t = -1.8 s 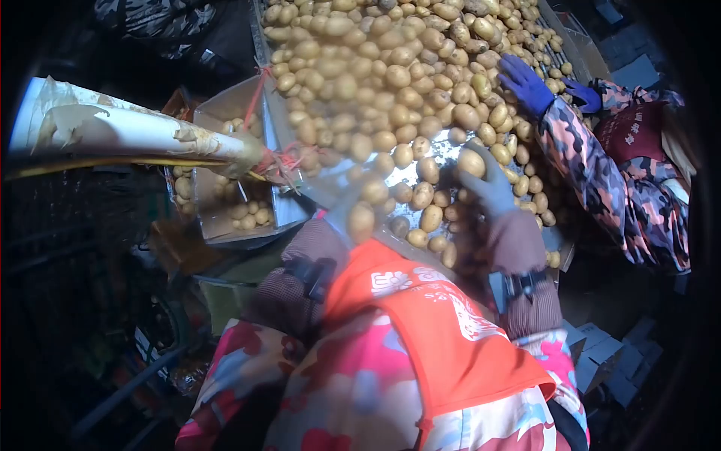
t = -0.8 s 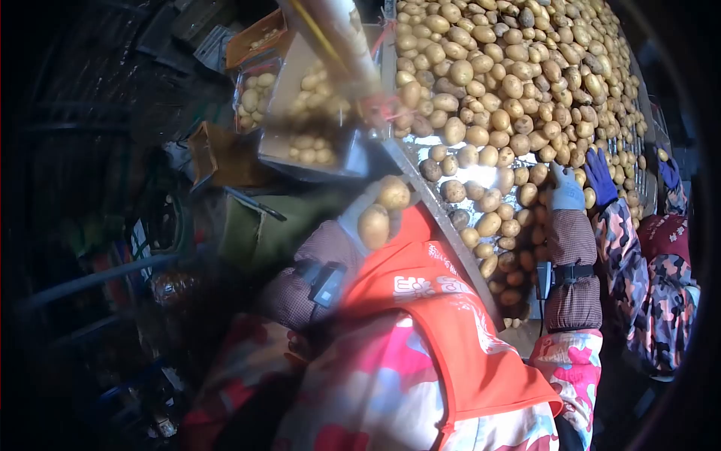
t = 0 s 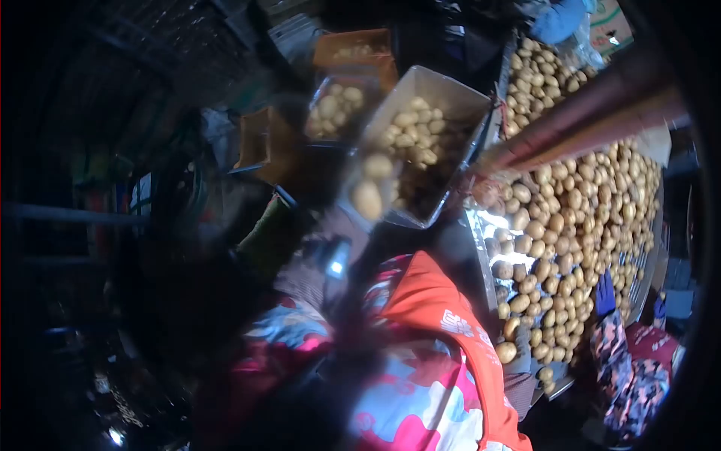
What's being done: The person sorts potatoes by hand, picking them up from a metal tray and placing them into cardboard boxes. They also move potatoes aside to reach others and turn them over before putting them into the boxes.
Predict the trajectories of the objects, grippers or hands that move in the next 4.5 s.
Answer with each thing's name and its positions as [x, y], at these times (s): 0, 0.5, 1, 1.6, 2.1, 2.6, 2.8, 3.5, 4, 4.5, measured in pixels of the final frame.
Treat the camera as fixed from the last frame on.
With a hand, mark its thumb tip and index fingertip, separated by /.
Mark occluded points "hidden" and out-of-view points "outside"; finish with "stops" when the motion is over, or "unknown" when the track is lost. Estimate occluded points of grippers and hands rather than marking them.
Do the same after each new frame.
yellow potato: [506, 352] [509, 317] [539, 368] [500, 323] [442, 264] hidden hidden hidden hidden hidden
small yellow potato: hidden [516, 291] [549, 347] [554, 290] [431, 240] hidden hidden hidden hidden hidden
oval yellow potato: hidden hidden hidden [537, 302] [414, 267] hidden hidden hidden hidden hidden
left hand: [378, 163]/[393, 163] [492, 244]/[493, 239] [542, 197]/[546, 182] [551, 299]/[557, 295] [399, 228]/[421, 229] [265, 152]/[265, 144] [402, 189]/[401, 189] [522, 268]/[511, 283] [514, 257]/[505, 276] [513, 256]/[504, 274]
right hand: [510, 316]/[506, 302] [522, 293]/[515, 278] [556, 350]/[551, 339] [555, 294]/[560, 279] [482, 236]/[476, 225] [496, 263]/[497, 253] [503, 287]/[511, 277] [554, 386]/[561, 386] [536, 344]/[547, 338] [584, 340]/[583, 340]

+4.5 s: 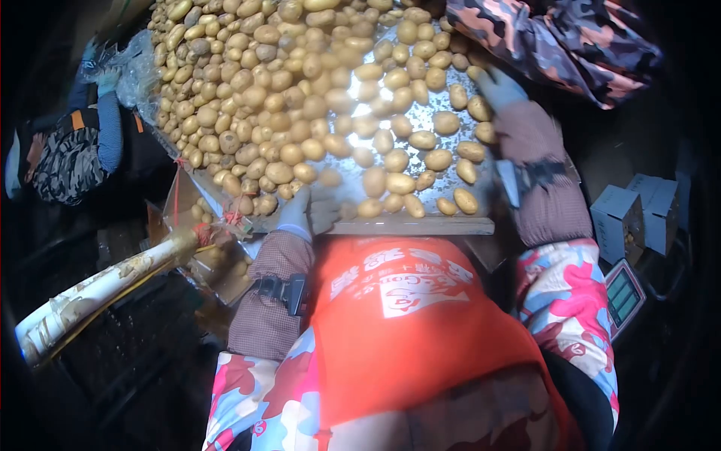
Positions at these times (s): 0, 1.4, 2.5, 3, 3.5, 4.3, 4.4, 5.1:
yellow potato: hidden [377, 201] hidden [228, 322] hidden hidden hidden hidden
left hand: [304, 185]/[328, 194] [373, 187]/[401, 185] [240, 249]/[249, 241] [222, 314]/[222, 313] [255, 256]/[266, 252] [305, 187]/[327, 188] [306, 188]/[327, 189] [353, 208]/[364, 194]
right hand: [477, 70]/[484, 65] [436, 157]/[433, 125] [347, 139]/[344, 113] [330, 224]/[310, 206] [389, 187]/[383, 162] [416, 97]/[415, 83] [407, 51]/[408, 48] [367, 144]/[369, 128]

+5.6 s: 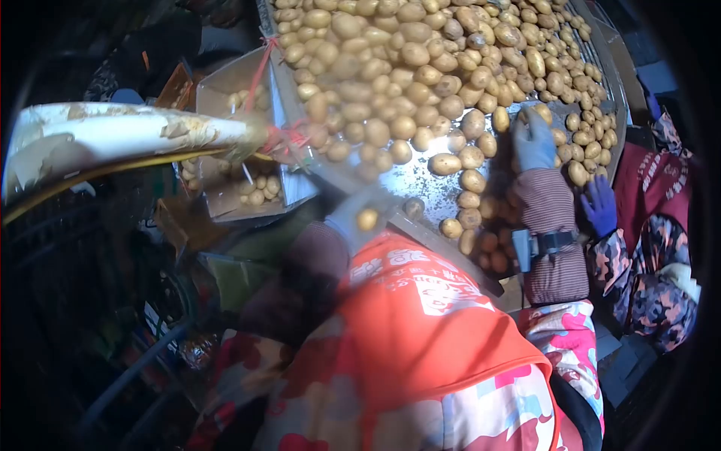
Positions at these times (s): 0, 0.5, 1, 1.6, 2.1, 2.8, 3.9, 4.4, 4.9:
small yellow potato: [367, 219] [355, 219] [354, 219] [364, 226] [357, 218] [349, 215] [325, 264] [196, 320] hidden
tan potato: hidden hidden hidden hidden [411, 180] [354, 187] [332, 241] [184, 312] hidden
tan potato: hidden hidden hidden hidden hidden [397, 176] [351, 261] [191, 307] hidden
small round potato: hidden hidden hidden hidden hidden hidden [356, 241] [180, 302] hidden
left hand: [383, 195]/[391, 194] [374, 191]/[381, 188] [376, 190]/[383, 185] [401, 191]/[409, 185] [383, 184]/[400, 180] [359, 158]/[388, 161] [317, 219]/[352, 214] [171, 308]/[169, 298] [208, 246]/[212, 233]
right hand: [513, 129]/[519, 118] [448, 102]/[447, 76] [427, 111]/[423, 88] [449, 117]/[451, 101] [424, 152]/[429, 124] [416, 174]/[423, 136] [449, 157]/[463, 134] [370, 212]/[368, 189] [365, 222]/[364, 207]

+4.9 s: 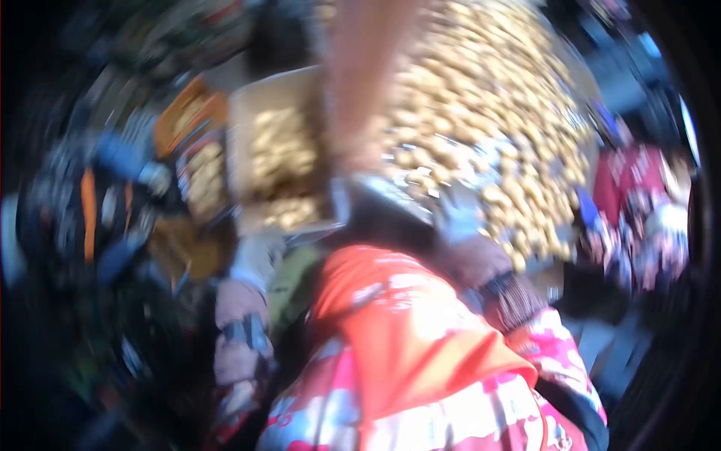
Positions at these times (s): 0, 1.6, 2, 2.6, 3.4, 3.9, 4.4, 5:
yellow potato: hidden hidden hidden [442, 222] [395, 243] [236, 366] hidden hidden
yellow potato: hidden hidden hidden hidden [408, 212] [219, 356] hidden hidden
left hand: [266, 243]/[269, 235] [484, 231]/[487, 230] [268, 198]/[276, 195] [450, 208]/[455, 211] [402, 205]/[420, 197] [220, 352]/[216, 344] [235, 305]/[240, 294] [461, 192]/[466, 210]
right hand: [440, 207]/[440, 193] [534, 206]/[533, 198] [501, 195]/[494, 169] [464, 183]/[470, 166] [457, 214]/[451, 198] [451, 220]/[444, 205] [454, 219]/[450, 208] [530, 257]/[539, 243]

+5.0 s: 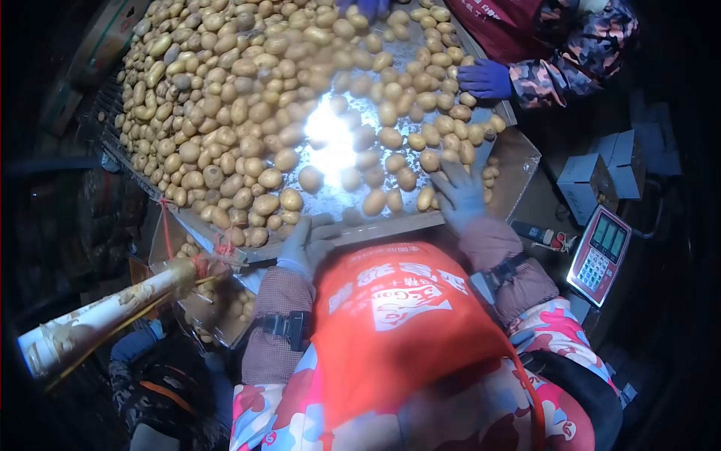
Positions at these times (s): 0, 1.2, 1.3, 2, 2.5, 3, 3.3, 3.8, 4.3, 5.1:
round tan potato: hidden hidden hidden hidden hidden [301, 235] [291, 249] [278, 267] [273, 283] [264, 313]
left hand: [305, 216]/[329, 220] [338, 151]/[333, 142] [341, 149]/[336, 140] [245, 304]/[243, 299] [313, 223]/[323, 215] [287, 222]/[307, 217] [262, 233]/[288, 224] [267, 251]/[268, 245] [277, 210]/[268, 193] [242, 296]/[255, 278]
right hand: [441, 194]/[440, 173] [437, 180]/[434, 156] [436, 180]/[433, 155] [290, 146]/[267, 125] [310, 147]/[289, 136] [331, 227]/[314, 201] [359, 189]/[339, 170] [335, 216]/[313, 204] [379, 204]/[359, 185] [319, 220]/[320, 209]

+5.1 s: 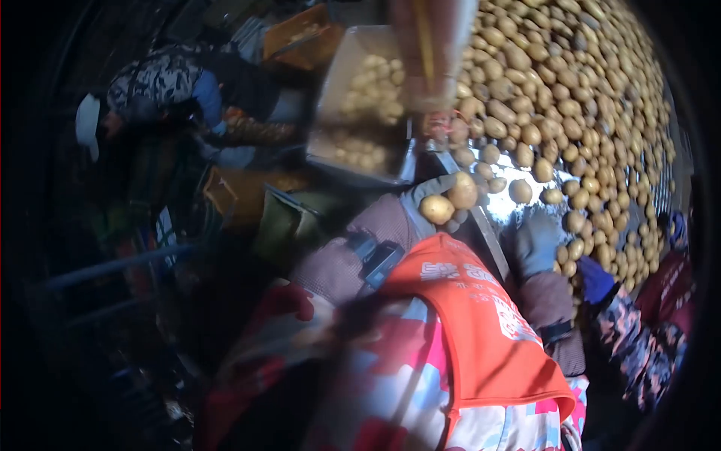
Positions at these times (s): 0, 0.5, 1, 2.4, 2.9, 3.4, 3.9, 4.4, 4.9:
round tan potato: [436, 209] [365, 175] [379, 142] hidden hidden hidden hidden hidden hidden
large tan potato: [462, 189] [377, 151] hidden hidden hidden hidden hidden hidden hidden
yellow potato: hidden hidden hidden hidden [515, 239] [498, 238] [370, 146] [483, 199] [485, 209]
left hand: [451, 180]/[471, 187] [364, 136]/[389, 143] [370, 115]/[386, 122] [518, 168]/[516, 163] [540, 241]/[540, 236] [524, 244]/[530, 229] [404, 144]/[401, 142] [521, 193]/[517, 194] [515, 175]/[510, 177]
right hand: [527, 228]/[531, 223] [514, 240]/[518, 222] [518, 237]/[522, 223] [586, 252]/[593, 248] [574, 231]/[581, 232] [572, 239]/[576, 231] [551, 222]/[553, 212] [592, 260]/[602, 255] [588, 266]/[592, 263]

